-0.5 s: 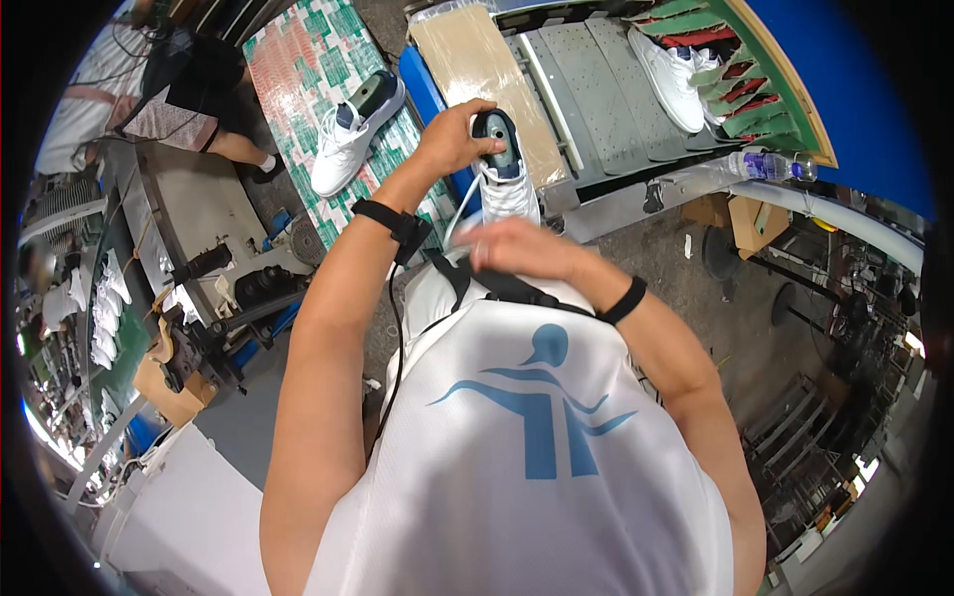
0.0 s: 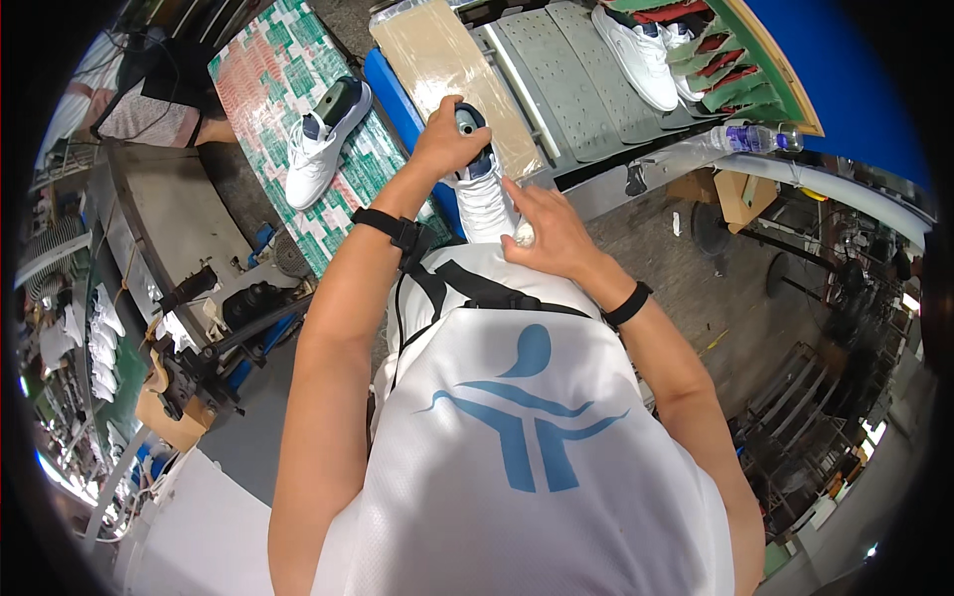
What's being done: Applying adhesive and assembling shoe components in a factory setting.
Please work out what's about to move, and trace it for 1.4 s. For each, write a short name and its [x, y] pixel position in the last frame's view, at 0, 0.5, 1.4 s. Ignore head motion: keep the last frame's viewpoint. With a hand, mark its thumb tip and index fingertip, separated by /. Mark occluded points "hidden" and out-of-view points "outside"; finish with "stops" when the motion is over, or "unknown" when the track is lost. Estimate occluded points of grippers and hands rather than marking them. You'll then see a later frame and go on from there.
small whitish hand tool: [523, 232] [569, 247] hidden
right hand: [506, 242]/[506, 185] [559, 264]/[546, 210] [501, 248]/[483, 194]

